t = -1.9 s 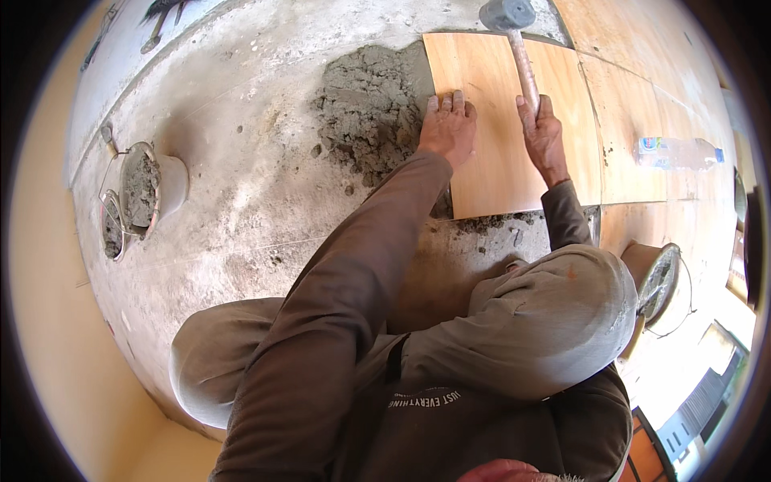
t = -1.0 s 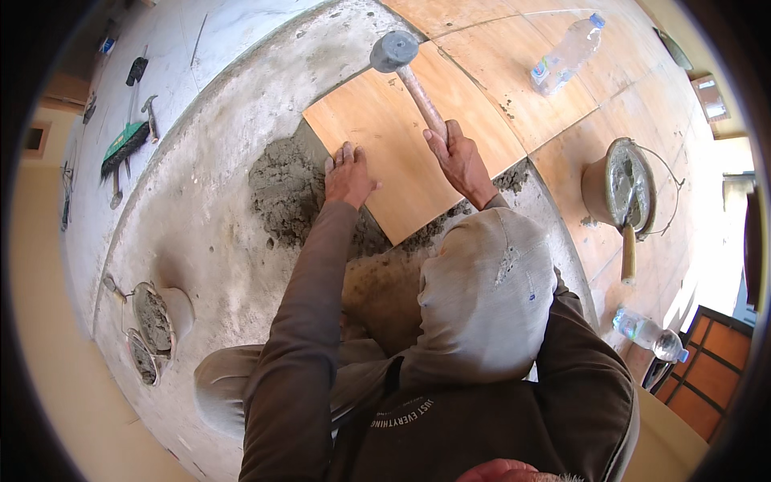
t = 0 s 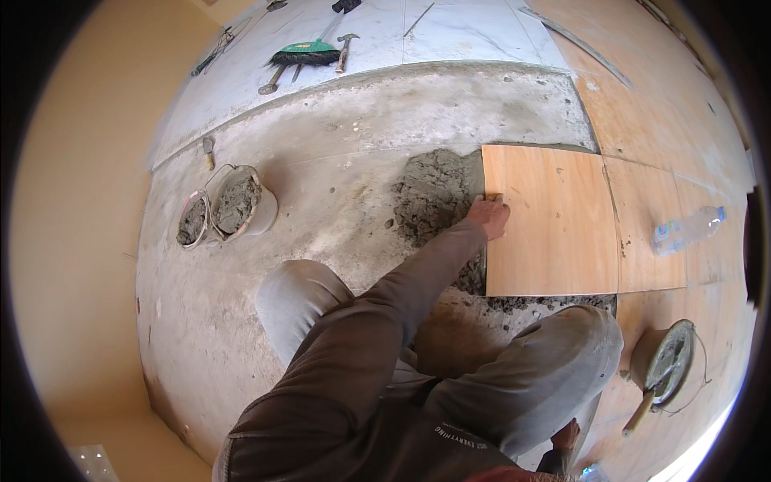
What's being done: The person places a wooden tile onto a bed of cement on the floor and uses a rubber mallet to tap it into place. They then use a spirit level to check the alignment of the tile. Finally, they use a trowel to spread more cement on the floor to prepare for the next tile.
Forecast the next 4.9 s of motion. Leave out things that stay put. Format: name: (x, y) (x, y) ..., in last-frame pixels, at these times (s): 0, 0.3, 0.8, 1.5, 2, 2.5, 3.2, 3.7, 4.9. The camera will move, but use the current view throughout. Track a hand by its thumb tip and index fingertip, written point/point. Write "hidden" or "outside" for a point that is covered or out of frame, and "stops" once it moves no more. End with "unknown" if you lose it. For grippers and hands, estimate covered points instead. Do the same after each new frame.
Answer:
rubber mallet with wooden handle: (594, 302) (599, 327) (603, 367) (603, 367) (589, 360) (640, 289) (619, 71) (613, 68) (634, 157)
aluminium spirit level: (581, 43) (581, 43) (581, 43) (581, 43) (581, 43) (581, 43) (581, 43) (586, 26) hidden
left hand: (500, 231)/(499, 211) (479, 168)/(481, 156) (403, 143)/(395, 126) (447, 135)/(469, 122) (496, 139)/(499, 122) (508, 123)/(501, 109) (534, 112)/(524, 98) unknown
right hand: (555, 419)/(561, 414) (636, 382)/(640, 375) (663, 384)/(666, 383) (566, 419)/(572, 419) (529, 425)/(539, 421) (585, 395)/(580, 396) (622, 93)/(626, 99) (622, 89)/(623, 95) (626, 127)/(634, 129)

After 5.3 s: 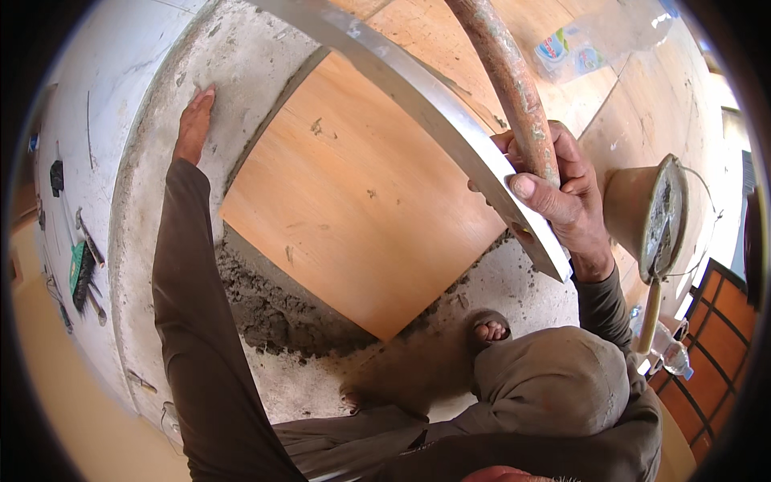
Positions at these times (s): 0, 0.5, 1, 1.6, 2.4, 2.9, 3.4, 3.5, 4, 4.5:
rubber mallet with wooden handle: (494, 48) (457, 137) (495, 252) (452, 275) (469, 260) (461, 269) stops
aluminium spirit level: (416, 94) (289, 231) (336, 251) (347, 208) (362, 267) (396, 195) (406, 172) stops
left hand: (218, 84)/(216, 80) (236, 274)/(239, 180) (327, 201)/(309, 178) (339, 194)/(322, 175) (378, 155)/(364, 140) (380, 155)/(363, 137) (384, 144)/(366, 125) stops
right hand: (518, 175)/(509, 133) (478, 284)/(476, 234) (501, 339)/(510, 326) (482, 343)/(486, 325) (489, 338)/(493, 321) (485, 344)/(486, 326) stops

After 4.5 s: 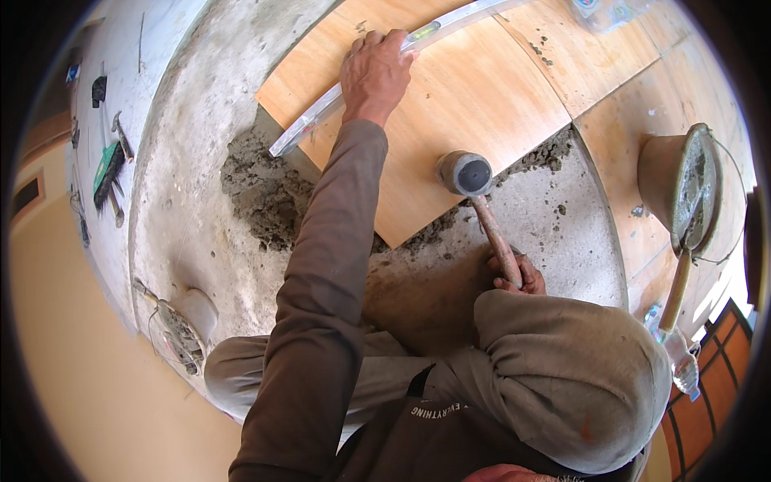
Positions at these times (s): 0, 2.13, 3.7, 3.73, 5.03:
rubber mallet with wooden handle: (478, 201) (544, 253) stops
aluminium spirit level: (419, 35) (354, 113) (422, 35) (423, 36) (436, 32)
left hand: (414, 54)/(401, 40) (310, 18)/(358, 19) (415, 50)/(405, 32) (418, 50)/(407, 32) (431, 49)/(421, 33)
right hand: (495, 281)/(498, 266) (563, 277)/(573, 246) (484, 273)/(473, 264) stops

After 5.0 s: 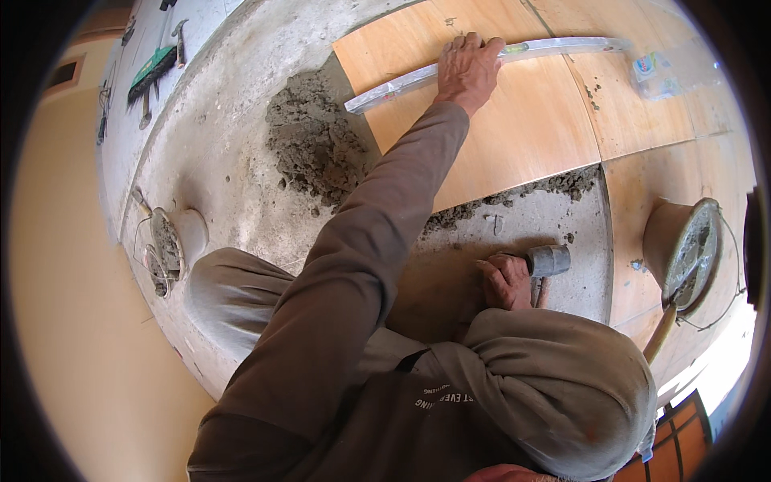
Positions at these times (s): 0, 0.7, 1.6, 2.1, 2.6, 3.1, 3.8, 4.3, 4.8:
rubber mallet with wooden handle: (546, 272) (546, 272) (387, 67) (387, 82) (396, 86) (477, 170) (531, 163) (428, 50) (431, 3)
aluminium spirit level: (508, 49) (547, 46) (567, 46) stops
left hand: (499, 62)/(495, 46) (517, 48)/(509, 46) (429, 145)/(406, 125) (426, 146)/(406, 126) (431, 141)/(418, 131) (416, 149)/(403, 99) (422, 157)/(407, 98) (428, 148)/(414, 99) (423, 158)/(411, 103)
right hand: (488, 277)/(481, 263) (560, 301)/(566, 286) (427, 126)/(445, 123) (416, 125)/(439, 124) (422, 119)/(445, 120) (493, 227)/(505, 228) (521, 213)/(531, 219) (426, 118)/(442, 118) (412, 66)/(423, 85)

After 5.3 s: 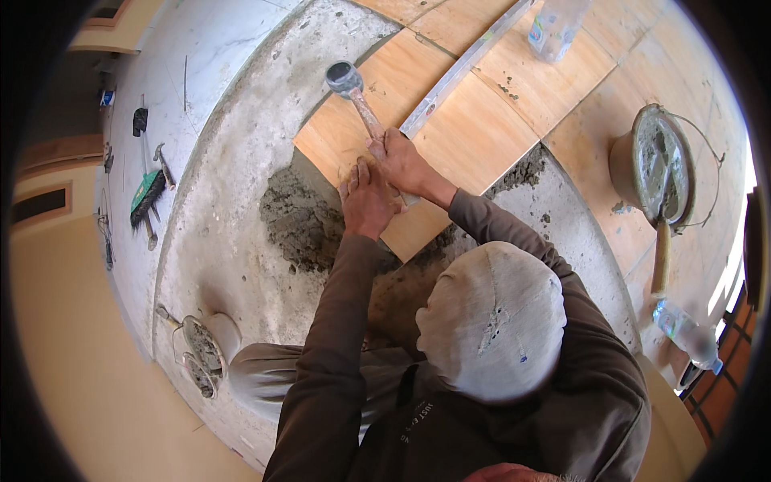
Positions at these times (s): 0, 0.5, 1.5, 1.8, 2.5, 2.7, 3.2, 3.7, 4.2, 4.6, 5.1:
rubber mallet with wooden handle: (357, 99) (327, 118) (432, 186) (439, 185) (558, 245) (558, 245) (558, 245) (558, 245) (558, 245) (558, 245) (561, 266)
aluminium spirit level: (470, 55) (470, 55) (470, 55) (470, 55) (453, 64) (448, 68) (427, 79) (426, 82) (427, 81) (432, 78) (379, 23)
left hand: (395, 209)/(367, 165) (391, 210)/(365, 168) (394, 211)/(366, 166) (398, 207)/(367, 163) (414, 126)/(400, 110) (393, 126)/(386, 111) (350, 151)/(341, 141) (347, 159)/(337, 148) (348, 160)/(335, 148) (352, 154)/(338, 146) (378, 144)/(375, 137)
right hand: (358, 142)/(374, 153) (358, 170)/(377, 172) (455, 240)/(464, 235) (464, 250)/(473, 246) (547, 275)/(551, 278) (553, 284)/(556, 288) (541, 297)/(546, 304) (542, 298)/(548, 305) (542, 297)/(547, 302) (541, 296)/(546, 302) (557, 309)/(567, 306)

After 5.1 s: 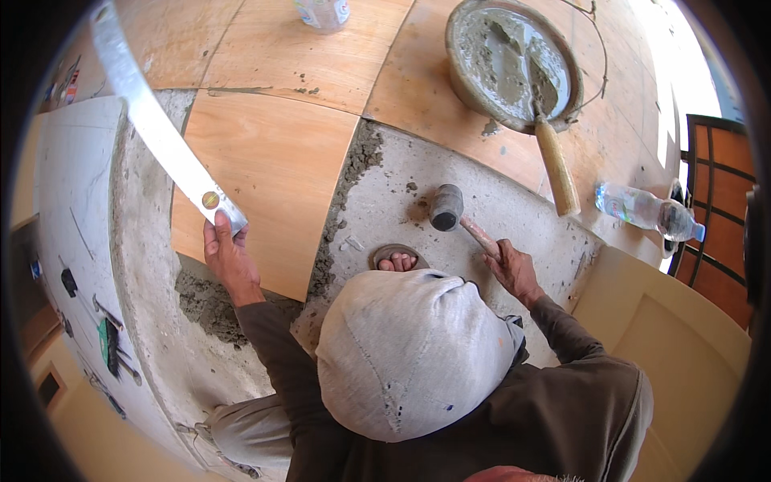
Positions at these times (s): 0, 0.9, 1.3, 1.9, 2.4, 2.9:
rubber mallet with wooden handle: (463, 221) (413, 240) stops
aluminium spirit level: (151, 120) (661, 200) (286, 125) (258, 141) (252, 141) (556, 56)
left hand: (221, 212)/(221, 202) (398, 209)/(394, 198) (138, 316)/(133, 294) (252, 390)/(235, 372) stops
right hand: (486, 259)/(497, 250) (647, 188)/(640, 118) (299, 135)/(310, 124) (279, 146)/(286, 134) (279, 145)/(285, 131) (568, 61)/(584, 73)

